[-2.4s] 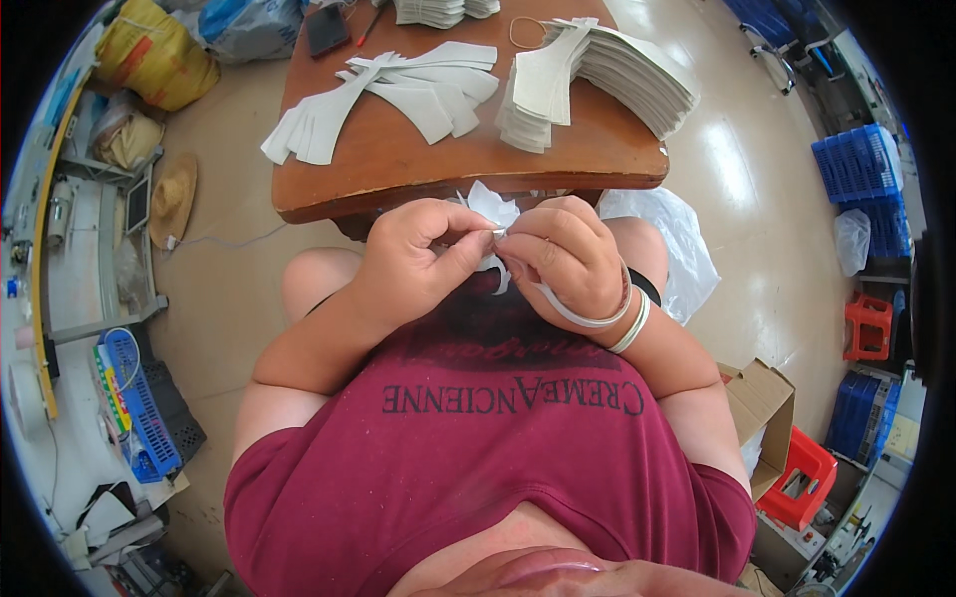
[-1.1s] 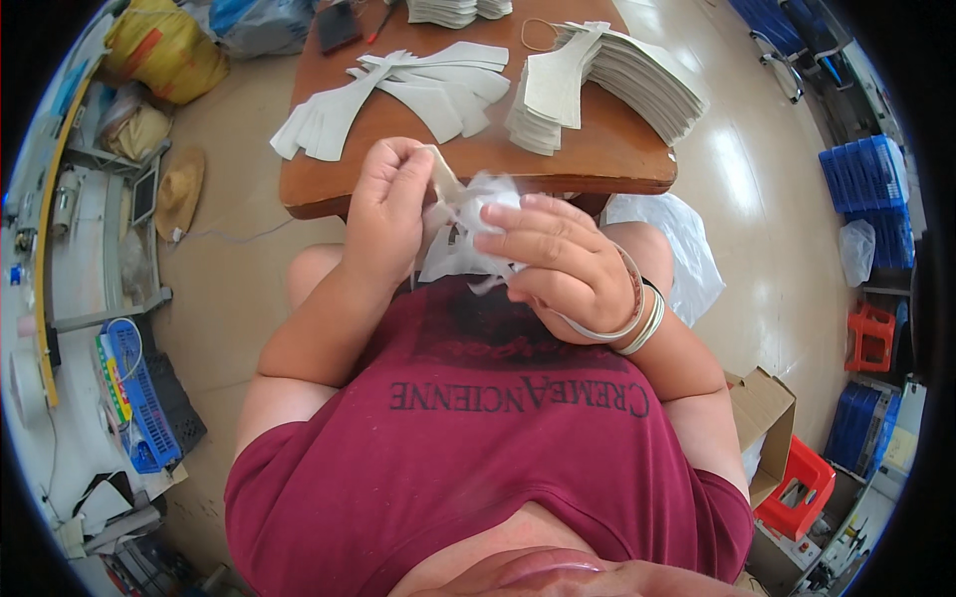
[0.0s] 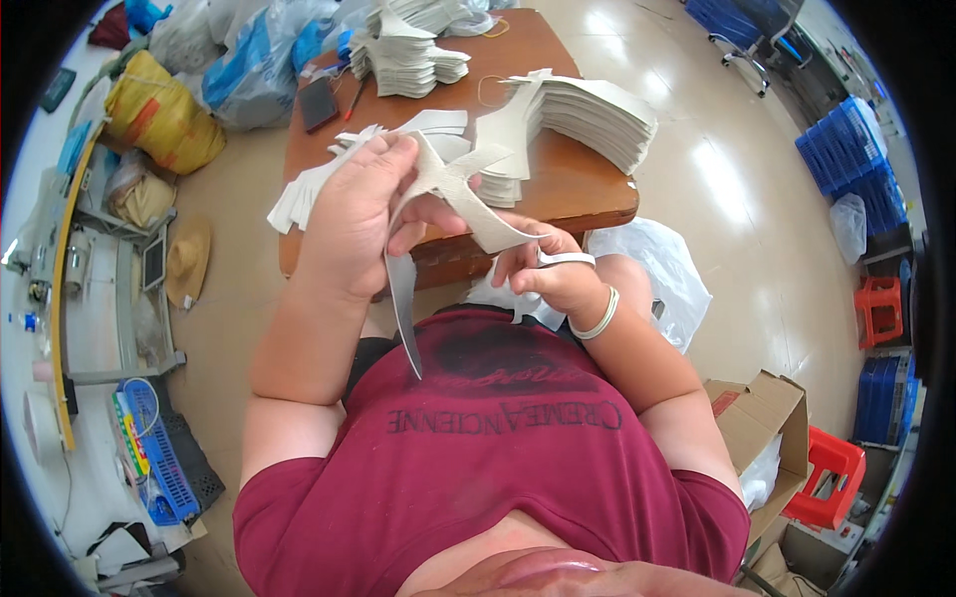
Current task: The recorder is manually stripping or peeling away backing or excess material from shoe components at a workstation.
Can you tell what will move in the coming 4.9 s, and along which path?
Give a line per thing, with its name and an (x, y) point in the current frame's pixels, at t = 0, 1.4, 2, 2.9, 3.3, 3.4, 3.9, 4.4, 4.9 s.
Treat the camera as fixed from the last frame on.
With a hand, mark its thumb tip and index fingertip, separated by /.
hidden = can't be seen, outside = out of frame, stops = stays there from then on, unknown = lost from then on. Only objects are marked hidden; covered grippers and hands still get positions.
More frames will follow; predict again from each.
cream Y-shaped shoe piece: (445, 179) (535, 80) (539, 78) (531, 88) stops
cream Y-shaped shoe piece: hidden hidden hidden (359, 142) (360, 143) (365, 144) (420, 226) (443, 288) (454, 291)
bunch of white backing film: (520, 296) (605, 213) (610, 211) (496, 267) (440, 282) (428, 286) (428, 294) (449, 321) (451, 315)
left hand: (397, 138)/(427, 152) (519, 107)/(520, 95) (520, 97)/(518, 92) (330, 150)/(327, 145) (362, 158)/(353, 150) (365, 156)/(357, 150) (417, 240)/(418, 221) (439, 301)/(449, 282) (438, 310)/(453, 289)
right hand: (513, 279)/(541, 266) (626, 94)/(644, 94) (634, 92)/(647, 91) (507, 325)/(511, 321) unknown

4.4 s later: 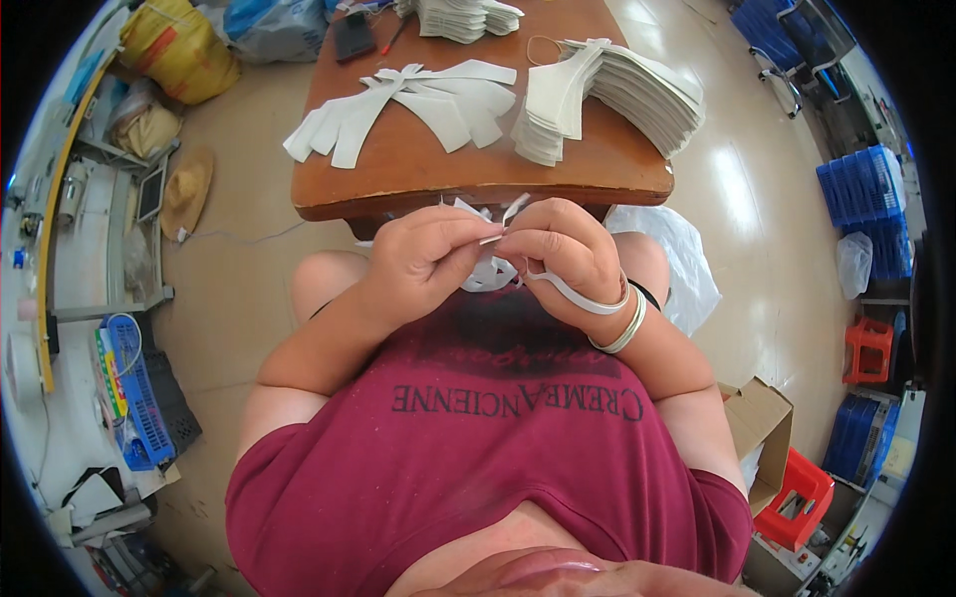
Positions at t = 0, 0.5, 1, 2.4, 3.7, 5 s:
cream Y-shaped shoe piece: (490, 231) (502, 236) (494, 226) (494, 207) (331, 129) (595, 95)
bunch of white backing film: (490, 269) (493, 262) (490, 275) (480, 271) (508, 235) (614, 222)
left hand: (479, 246)/(494, 227) (477, 255)/(499, 234) (486, 239)/(494, 228) (475, 215)/(486, 208) (290, 124)/(294, 115) (552, 78)/(559, 70)
right hand: (519, 251)/(506, 244) (529, 254)/(510, 240) (517, 241)/(505, 229) (506, 233)/(499, 217) (581, 281)/(591, 280) (696, 170)/(685, 164)

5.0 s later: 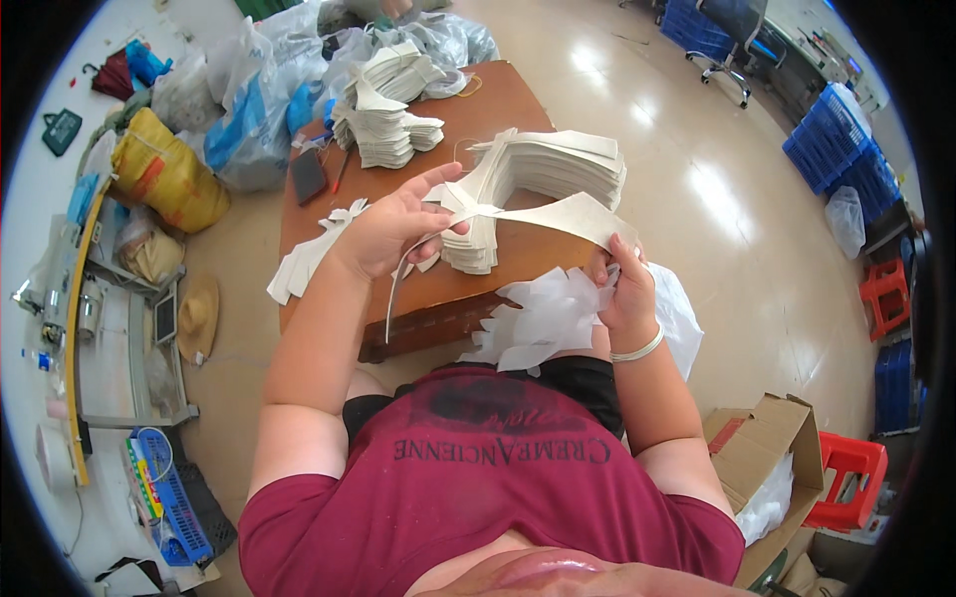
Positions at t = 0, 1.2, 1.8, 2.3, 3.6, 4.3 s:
cream Y-shaped shoe piece: (481, 212) (502, 147) (489, 153) stops
cream Y-shaped shoe piece: hidden hidden (354, 213) (347, 200) (439, 343) (431, 332)
bunch of white backing film: (545, 313) (550, 283) (447, 342) (426, 348) (443, 372) (429, 378)
left hand: (446, 206)/(458, 189) (487, 165)/(483, 156) (339, 234)/(326, 230) (350, 207)/(337, 190) (426, 357)/(435, 346) (430, 349)/(436, 342)
right hand: (615, 235)/(604, 232) (593, 167)/(589, 176) (470, 374)/(466, 373) (453, 369)/(444, 367) (464, 359)/(443, 353) (448, 352)/(429, 341)

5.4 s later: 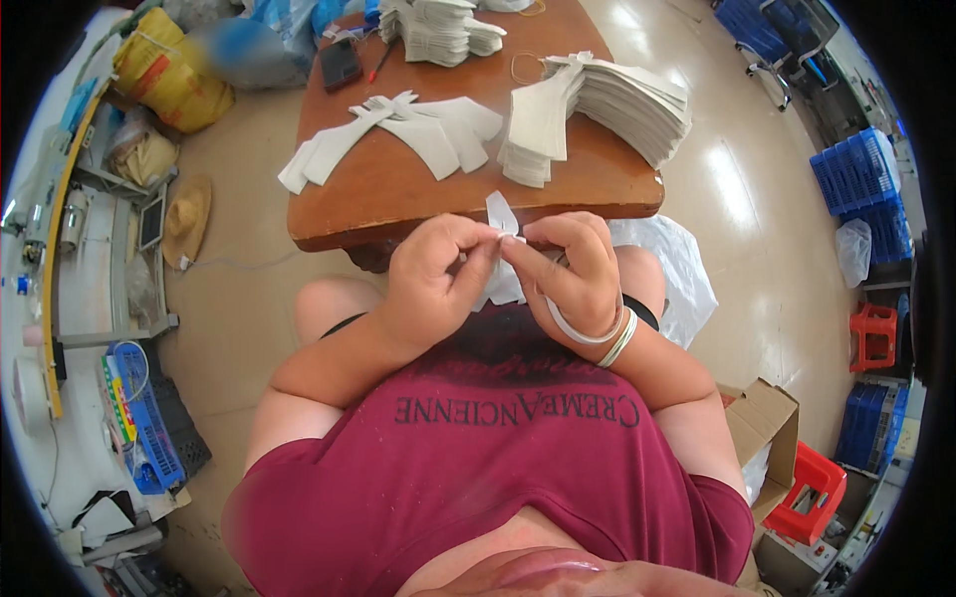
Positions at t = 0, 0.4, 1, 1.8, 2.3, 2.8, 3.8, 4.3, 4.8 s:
cream Y-shaped shoe piece: (506, 237) (499, 245) (501, 244) (487, 230) (483, 227) (492, 239) (398, 177) (278, 141) (571, 137)
bunch of white backing film: (502, 284) (511, 295) (510, 298) (476, 290) (478, 294) (479, 294) (496, 262) (569, 281) (571, 267)
left hand: (487, 245)/(491, 238) (494, 266)/(502, 253) (489, 265)/(496, 252) (476, 230)/(484, 226) (478, 232)/(487, 234) (475, 225)/(483, 226) (345, 145)/(347, 149) (256, 124)/(273, 112) (564, 119)/(574, 119)
right hand: (526, 258)/(510, 246) (528, 265)/(518, 255) (524, 258)/(524, 232) (500, 255)/(493, 243) (500, 261)/(496, 242) (504, 264)/(503, 255) (528, 307)/(529, 304) (626, 302)/(636, 298) (648, 232)/(624, 242)

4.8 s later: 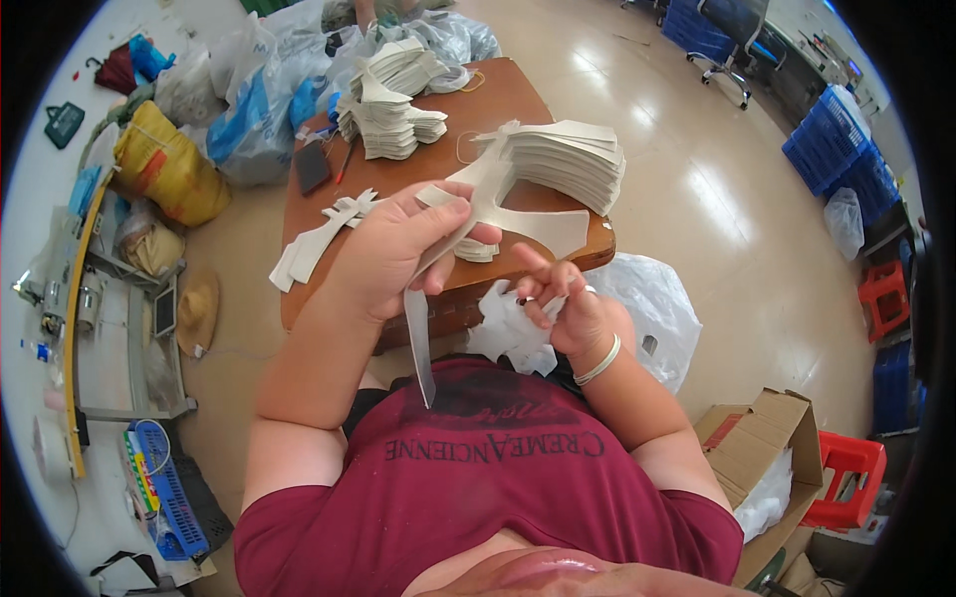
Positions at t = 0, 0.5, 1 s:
cream Y-shaped shoe piece: (471, 213) (515, 190) (503, 135)
bunch of white backing film: (515, 325) (551, 282) (556, 259)
left hand: (454, 202)/(474, 195) (473, 192)/(486, 176) (481, 150)/(486, 145)
right hand: (582, 277)/(565, 291) (617, 196)/(630, 213) (583, 128)/(597, 134)

